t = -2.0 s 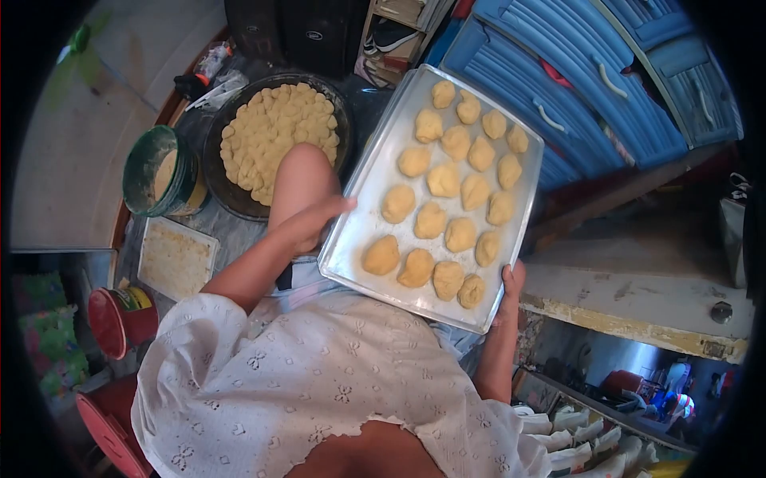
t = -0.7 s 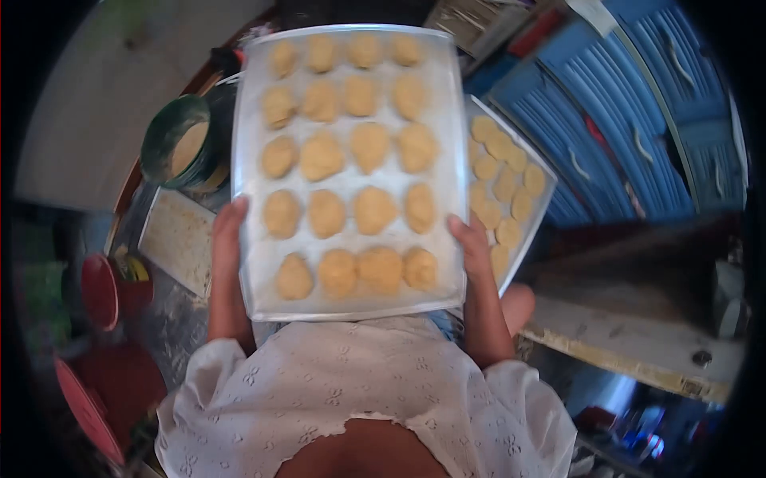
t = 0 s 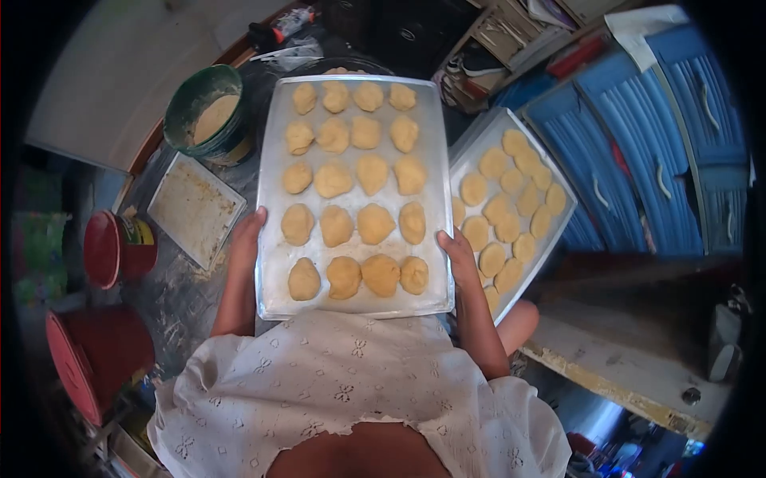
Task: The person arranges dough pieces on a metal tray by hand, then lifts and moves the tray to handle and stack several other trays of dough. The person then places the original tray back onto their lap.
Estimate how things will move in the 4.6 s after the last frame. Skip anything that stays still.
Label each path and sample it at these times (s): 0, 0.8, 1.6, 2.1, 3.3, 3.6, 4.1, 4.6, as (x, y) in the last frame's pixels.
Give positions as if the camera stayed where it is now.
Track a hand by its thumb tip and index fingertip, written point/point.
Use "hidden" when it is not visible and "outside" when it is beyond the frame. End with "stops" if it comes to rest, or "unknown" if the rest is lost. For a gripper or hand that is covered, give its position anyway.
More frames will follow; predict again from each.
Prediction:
metal tray of dough balls: (354, 194) (261, 162) (203, 142) (202, 123) (214, 112) stops
metal tray of flattened dough: (507, 209) (507, 209) (507, 209) (507, 209) (507, 209) (489, 223) stops
left hand: (261, 208)/(275, 213) (210, 215)/(222, 200) (174, 201)/(182, 193) (173, 171)/(180, 166) (315, 177)/(312, 158) (428, 202)/(423, 185) (423, 238)/(413, 219) (426, 244)/(404, 219)
right hand: (440, 232)/(431, 220) (359, 161)/(358, 149) (272, 135)/(270, 145) (274, 121)/(277, 117) (462, 127)/(472, 105) (544, 275)/(558, 271) (509, 301)/(508, 292) (517, 303)/(517, 301)

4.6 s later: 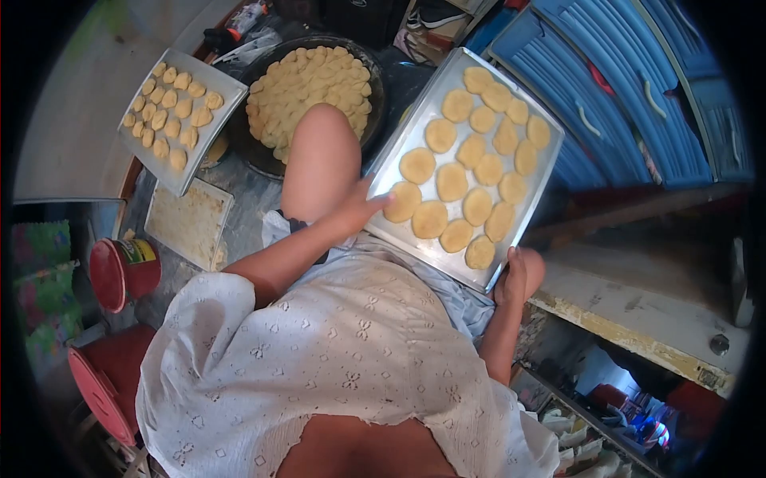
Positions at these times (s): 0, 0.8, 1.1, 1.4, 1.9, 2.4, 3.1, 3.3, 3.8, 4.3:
left hand: (394, 196)/(373, 176) (372, 204)/(376, 205) (372, 196)/(374, 199) (378, 203)/(381, 203) (380, 218)/(382, 211) (388, 194)/(383, 194) (388, 174)/(396, 180) (397, 158)/(406, 172) (421, 134)/(406, 144) (410, 136)/(401, 144)
right hand: (512, 247)/(512, 246) (505, 255)/(506, 246) (500, 250)/(504, 246) (507, 252)/(507, 247) (511, 252)/(508, 246) (514, 256)/(511, 250) (528, 234)/(517, 252) (534, 229)/(516, 242) (528, 226)/(515, 241) (523, 231)/(520, 232)

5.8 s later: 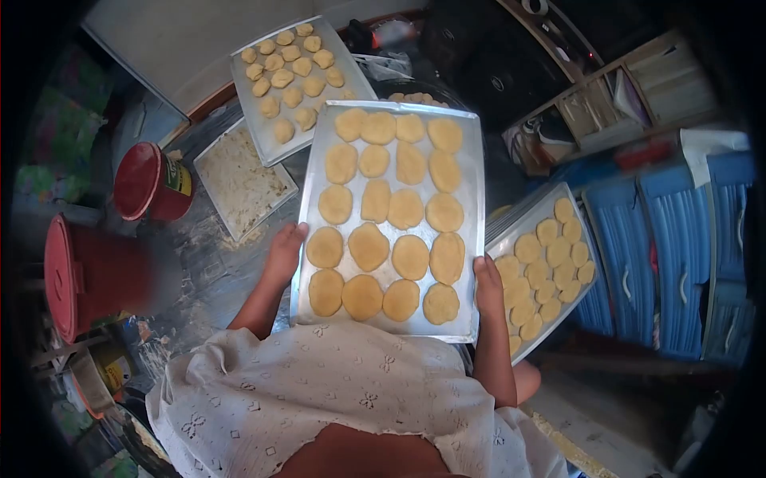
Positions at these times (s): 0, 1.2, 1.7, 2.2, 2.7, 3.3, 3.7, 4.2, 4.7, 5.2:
metal tray of flattened dough: (390, 215) (283, 80) (295, 91) (294, 95) (294, 85) stops
left hand: (303, 225)/(309, 233) (222, 112)/(231, 116) (237, 109)/(242, 116) (236, 111)/(237, 116) (237, 125)/(239, 128) (253, 150)/(253, 148) (249, 134)/(256, 125) (247, 132)/(256, 119) (248, 132)/(261, 125) (232, 109)/(243, 111)
right hand: (480, 257)/(471, 250) (355, 61)/(359, 70) (358, 70)/(362, 78) (378, 76)/(389, 72) (582, 282)/(582, 273) (544, 353)/(545, 345) (543, 351)/(545, 343) stops

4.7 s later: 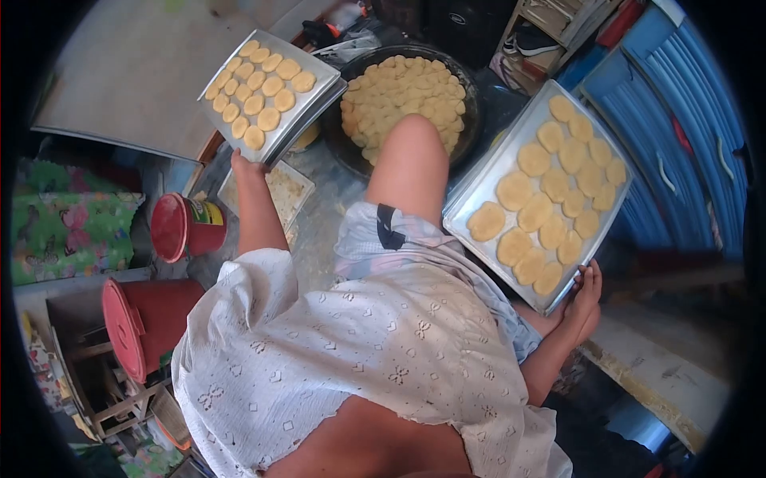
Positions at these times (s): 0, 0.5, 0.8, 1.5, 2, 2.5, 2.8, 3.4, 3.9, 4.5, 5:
metal tray of flattened dough: (546, 200) (546, 200) (546, 200) (546, 200) (546, 200) (546, 200) (552, 195) (549, 195) (551, 196) (543, 186) (531, 184)
left hand: (237, 148)/(248, 139) (221, 137)/(233, 135) (216, 123)/(224, 120) (219, 124)/(219, 125) (234, 146)/(239, 146) (223, 135)/(232, 141) (273, 107)/(270, 100) (477, 181)/(476, 184) (465, 194)/(461, 195) (472, 207)/(460, 193) (475, 203)/(466, 197)
right hand: (589, 269)/(591, 260) (592, 269)/(595, 261) (597, 266)/(596, 259) (569, 248)/(562, 252) (544, 273)/(570, 257) (578, 259)/(579, 260) (589, 262)/(587, 259) (587, 261)/(581, 257) (578, 271)/(566, 274) (567, 291)/(560, 290) (568, 290)/(559, 291)

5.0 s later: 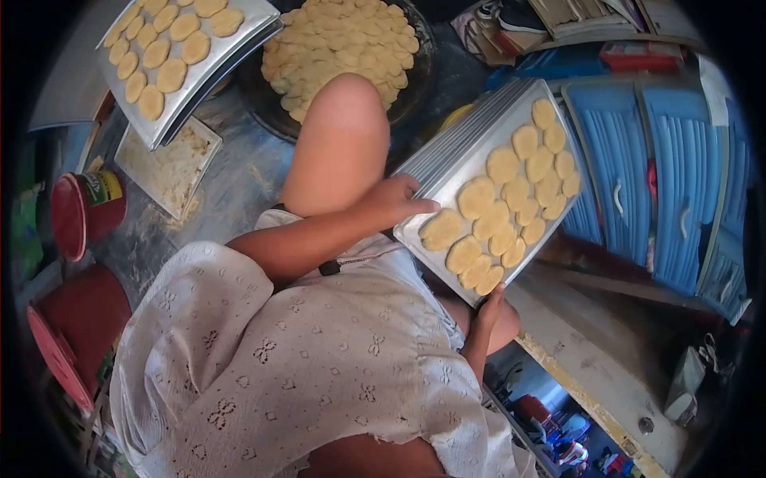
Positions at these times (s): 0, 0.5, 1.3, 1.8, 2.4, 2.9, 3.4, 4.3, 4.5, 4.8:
metal tray of flattened dough: (499, 200) (518, 207) (520, 215) (526, 222) (516, 212) stops
left hand: (433, 210)/(416, 191) (434, 209)/(426, 196) (437, 207)/(439, 200) (446, 203)/(447, 194) (450, 203)/(441, 190) stops
right hand: (503, 285)/(492, 279) (504, 287)/(489, 282) (509, 291)/(493, 283) (517, 299)/(501, 282) (503, 284)/(488, 273) (498, 279)/(489, 273) stops

